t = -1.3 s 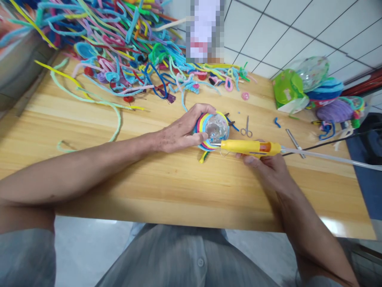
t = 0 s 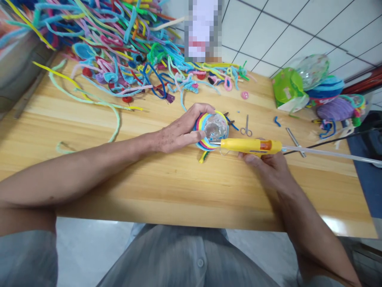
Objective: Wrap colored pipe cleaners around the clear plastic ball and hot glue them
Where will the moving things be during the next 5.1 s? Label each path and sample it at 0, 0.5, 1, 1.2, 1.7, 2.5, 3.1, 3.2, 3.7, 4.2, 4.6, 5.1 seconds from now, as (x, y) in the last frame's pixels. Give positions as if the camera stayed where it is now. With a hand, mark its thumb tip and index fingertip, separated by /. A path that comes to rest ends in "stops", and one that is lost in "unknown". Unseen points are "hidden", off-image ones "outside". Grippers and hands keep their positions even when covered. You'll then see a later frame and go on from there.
yellow hot glue gun: (254, 147) (255, 147) (255, 147) (257, 146) (254, 146) (254, 145) (254, 144) (265, 144) (345, 141) (338, 141) (331, 142) (331, 142)
right hand: (243, 153)/(240, 156) (245, 154)/(241, 156) (244, 155)/(239, 158) (248, 155)/(243, 158) (243, 153)/(239, 156) (243, 153)/(241, 156) (243, 153)/(235, 155) (261, 153)/(251, 156) (332, 140)/(328, 146) unknown

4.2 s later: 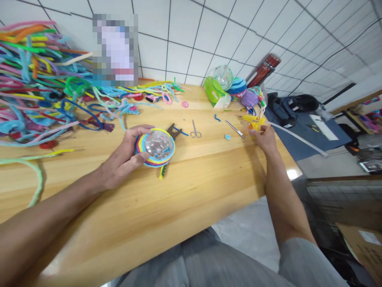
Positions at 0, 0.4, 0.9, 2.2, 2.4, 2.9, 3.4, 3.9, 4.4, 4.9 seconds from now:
small metal scissors: (195, 131) (195, 131) (197, 125) (173, 159) (173, 160) (173, 159) (172, 159) (172, 159) (173, 159) (177, 158)

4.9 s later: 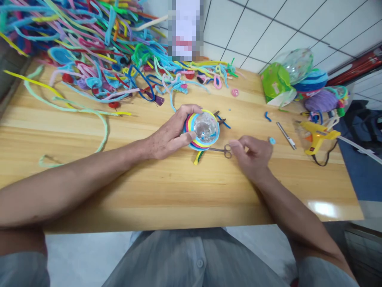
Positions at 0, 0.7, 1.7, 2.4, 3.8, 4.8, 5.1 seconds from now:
left hand: (194, 140)/(203, 113) (192, 139)/(199, 113) (189, 138)/(196, 113) (193, 138)/(199, 115) (188, 129)/(196, 112) (193, 135)/(194, 121) (191, 141)/(192, 124)
right hand: (227, 140)/(235, 154) (208, 144)/(210, 117) (205, 143)/(208, 117) (201, 146)/(210, 119) (200, 146)/(211, 119) (201, 145)/(210, 118) (199, 149)/(208, 119)

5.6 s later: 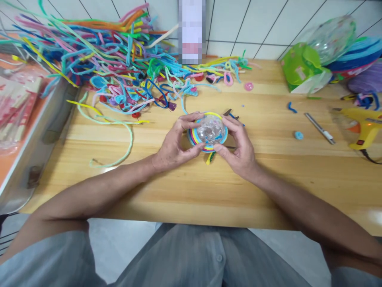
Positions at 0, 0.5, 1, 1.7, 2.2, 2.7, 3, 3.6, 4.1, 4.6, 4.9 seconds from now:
left hand: (205, 149)/(203, 126) (209, 150)/(205, 127) (209, 152)/(205, 126) (209, 152)/(207, 128) (203, 148)/(207, 129) (204, 149)/(207, 130) (203, 149)/(207, 131) (202, 148)/(205, 130) (200, 145)/(202, 130) (191, 130)/(194, 137) (190, 129)/(195, 136)
right hand: (213, 148)/(219, 120) (208, 152)/(221, 120) (208, 152)/(221, 120) (207, 150)/(222, 121) (206, 150)/(222, 121) (203, 152)/(222, 121) (202, 151)/(221, 122) (207, 153)/(221, 122) (209, 153)/(219, 121) stops

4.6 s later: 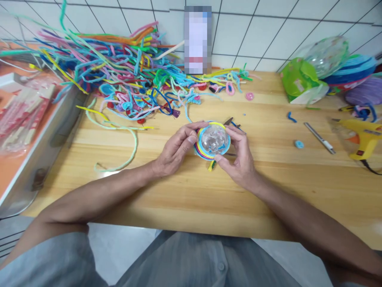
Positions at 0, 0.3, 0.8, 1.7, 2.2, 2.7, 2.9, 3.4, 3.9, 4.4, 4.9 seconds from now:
left hand: (195, 138)/(198, 144) (194, 137)/(198, 143) (194, 132)/(193, 137) (191, 124)/(189, 128) (189, 122)/(187, 129) (190, 121)/(181, 123) (191, 121)/(183, 122) (185, 116)/(185, 124) (198, 144)/(204, 127) (199, 140)/(205, 125) (209, 156)/(212, 124)
right hand: (212, 158)/(223, 130) (212, 157)/(223, 130) (211, 158)/(223, 131) (210, 160)/(223, 130) (210, 160)/(223, 130) (210, 159)/(224, 130) (210, 159)/(224, 130) (211, 159)/(224, 130) (216, 156)/(223, 130) (219, 152)/(224, 128) (226, 148)/(227, 126)

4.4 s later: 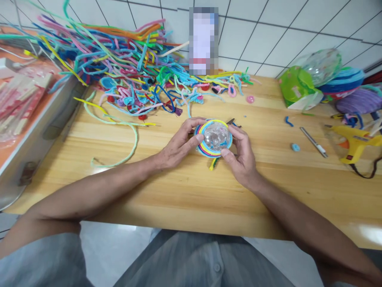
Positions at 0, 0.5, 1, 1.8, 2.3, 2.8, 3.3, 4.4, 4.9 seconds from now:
clear plastic ball wrapped in pipe cleaners: (214, 138) (216, 137) (215, 138) (212, 138) (213, 140) (213, 145) (214, 140) (205, 138) (190, 120)
left hand: (202, 138)/(208, 124) (211, 155)/(216, 123) (204, 140)/(213, 121) (202, 137)/(214, 122) (202, 138)/(215, 123) (204, 144)/(214, 123) (214, 163)/(214, 120) (205, 143)/(208, 120) (173, 101)/(189, 104)
right hand: (221, 151)/(226, 128) (228, 148)/(230, 127) (225, 151)/(231, 125) (220, 154)/(221, 146) (227, 155)/(232, 139) (224, 158)/(226, 133) (216, 159)/(233, 128) (229, 160)/(228, 134) outside

